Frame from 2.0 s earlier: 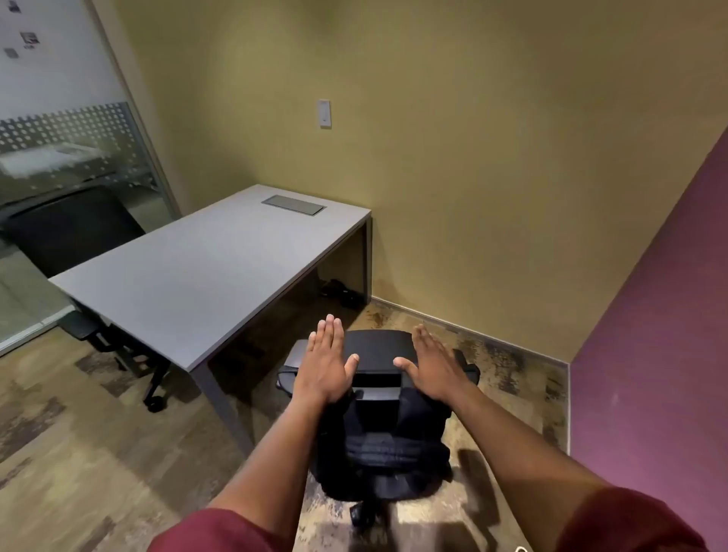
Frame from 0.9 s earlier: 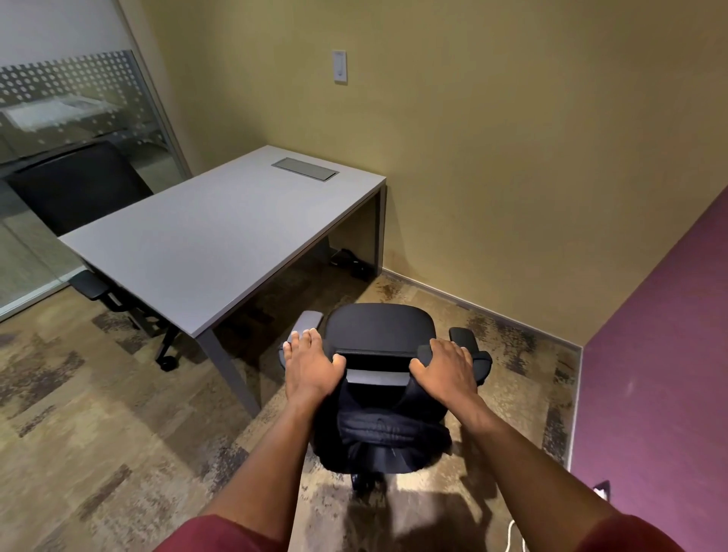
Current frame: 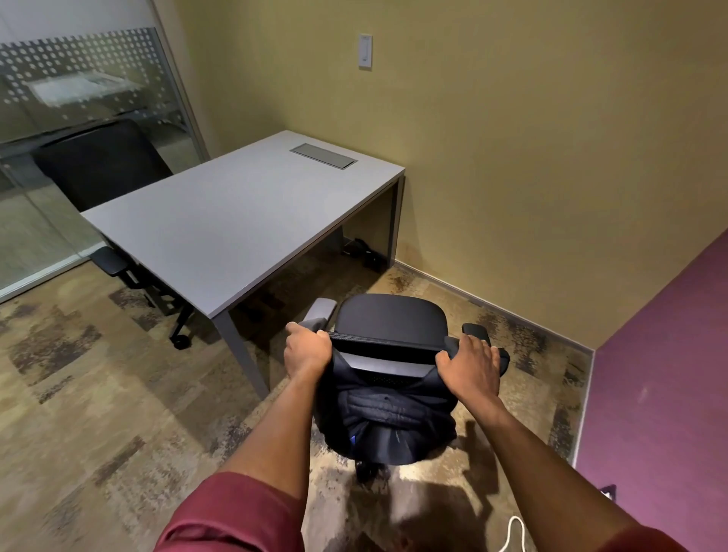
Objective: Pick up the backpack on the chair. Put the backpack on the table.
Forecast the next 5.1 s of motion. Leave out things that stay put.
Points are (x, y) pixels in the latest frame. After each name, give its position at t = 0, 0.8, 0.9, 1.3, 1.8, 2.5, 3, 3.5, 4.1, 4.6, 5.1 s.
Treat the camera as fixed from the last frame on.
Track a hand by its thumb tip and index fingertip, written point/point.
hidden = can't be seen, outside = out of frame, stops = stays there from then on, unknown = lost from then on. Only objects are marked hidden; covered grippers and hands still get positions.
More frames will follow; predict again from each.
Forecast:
black backpack with blue stripe: (387, 415) (388, 419) (389, 420) (398, 440) (433, 454) (547, 494) (620, 438) (621, 403) (642, 323) (619, 242) (587, 190)
left hand: (319, 332)/(298, 334) (292, 349)/(291, 353) (293, 355)/(291, 359) (312, 378)/(310, 378) (355, 387)/(352, 388) (512, 442)/(485, 407) (602, 389)/(598, 372) (649, 318)/(658, 307) (634, 245)/(633, 237) (608, 180)/(611, 174) (571, 139)/(578, 134)
right hand: (445, 353)/(463, 340) (444, 353)/(464, 344) (442, 352)/(465, 343) (449, 355)/(486, 342) (493, 359)/(524, 364) (573, 344)/(611, 329) (716, 286)/outside (681, 356)/(701, 311) (700, 261)/(704, 248) (662, 190)/(668, 180) (612, 146)/(615, 136)

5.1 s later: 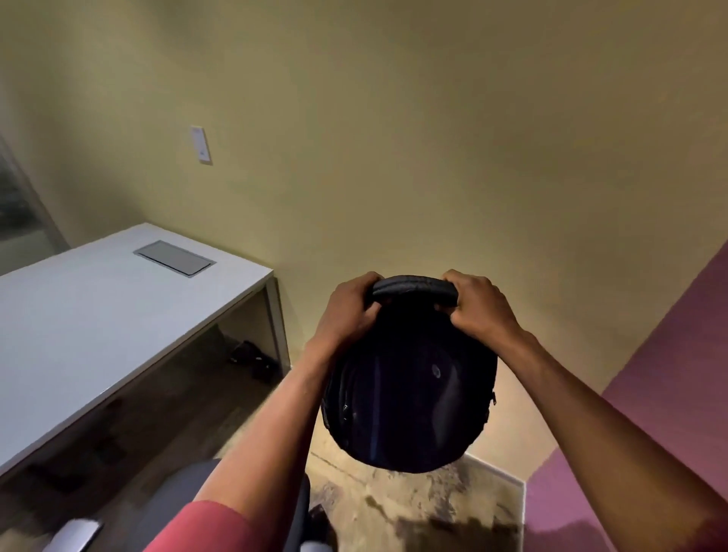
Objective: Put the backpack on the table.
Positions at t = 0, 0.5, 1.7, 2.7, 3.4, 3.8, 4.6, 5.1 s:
black backpack with blue stripe: (409, 378) (365, 307) (216, 250) (198, 252) (218, 241) (217, 239) (216, 232) (217, 227)
left hand: (376, 298)/(386, 289) (330, 241)/(338, 230) (206, 166)/(198, 167) (219, 175)/(199, 173) (237, 179)/(211, 174) (233, 199)/(208, 176) (233, 187)/(206, 185) (216, 208)/(192, 201)
right hand: (440, 303)/(440, 289) (390, 230)/(378, 221) (218, 156)/(204, 152) (187, 167)/(193, 161) (212, 159)/(204, 155) (212, 157)/(205, 156) (204, 163)/(199, 150) (195, 163)/(186, 155)

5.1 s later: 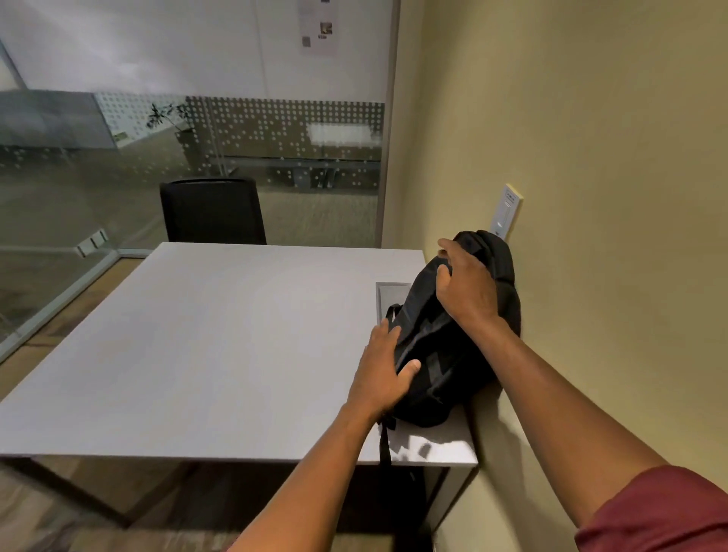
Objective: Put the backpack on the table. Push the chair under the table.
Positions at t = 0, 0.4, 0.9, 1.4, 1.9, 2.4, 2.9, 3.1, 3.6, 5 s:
left hand: (418, 360)/(398, 321) (338, 427)/(313, 381) outside/(176, 493) outside outside outside outside outside outside outside
right hand: (445, 267)/(442, 245) (379, 359)/(377, 344) (297, 505)/(309, 461) outside outside outside outside outside unknown

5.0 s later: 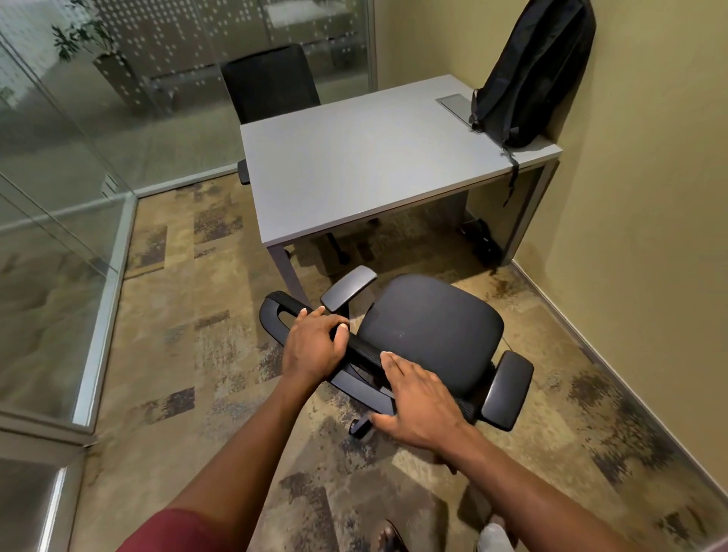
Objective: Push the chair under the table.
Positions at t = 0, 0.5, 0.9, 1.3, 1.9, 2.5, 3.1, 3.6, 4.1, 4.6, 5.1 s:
black office chair with armrests: (404, 353) (419, 332) (432, 320) (439, 308) (452, 281) (456, 253) (449, 223) (441, 204) (434, 190) (434, 179) (439, 171)
left hand: (342, 325)/(347, 324) (393, 309)/(399, 314) (392, 296)/(392, 296) (419, 285)/(416, 288) (435, 254)/(432, 256) (440, 222)/(437, 227) (431, 193)/(428, 198) (416, 172)/(414, 181) (404, 158)/(404, 167) stops
right hand: (368, 412)/(383, 348) (419, 347)/(439, 324) (476, 322)/(484, 306) (510, 295)/(507, 282) (519, 254)/(512, 244) (517, 218)/(508, 211) (502, 183)/(493, 179) (480, 162)/(474, 161) (464, 149)/(460, 150) stops

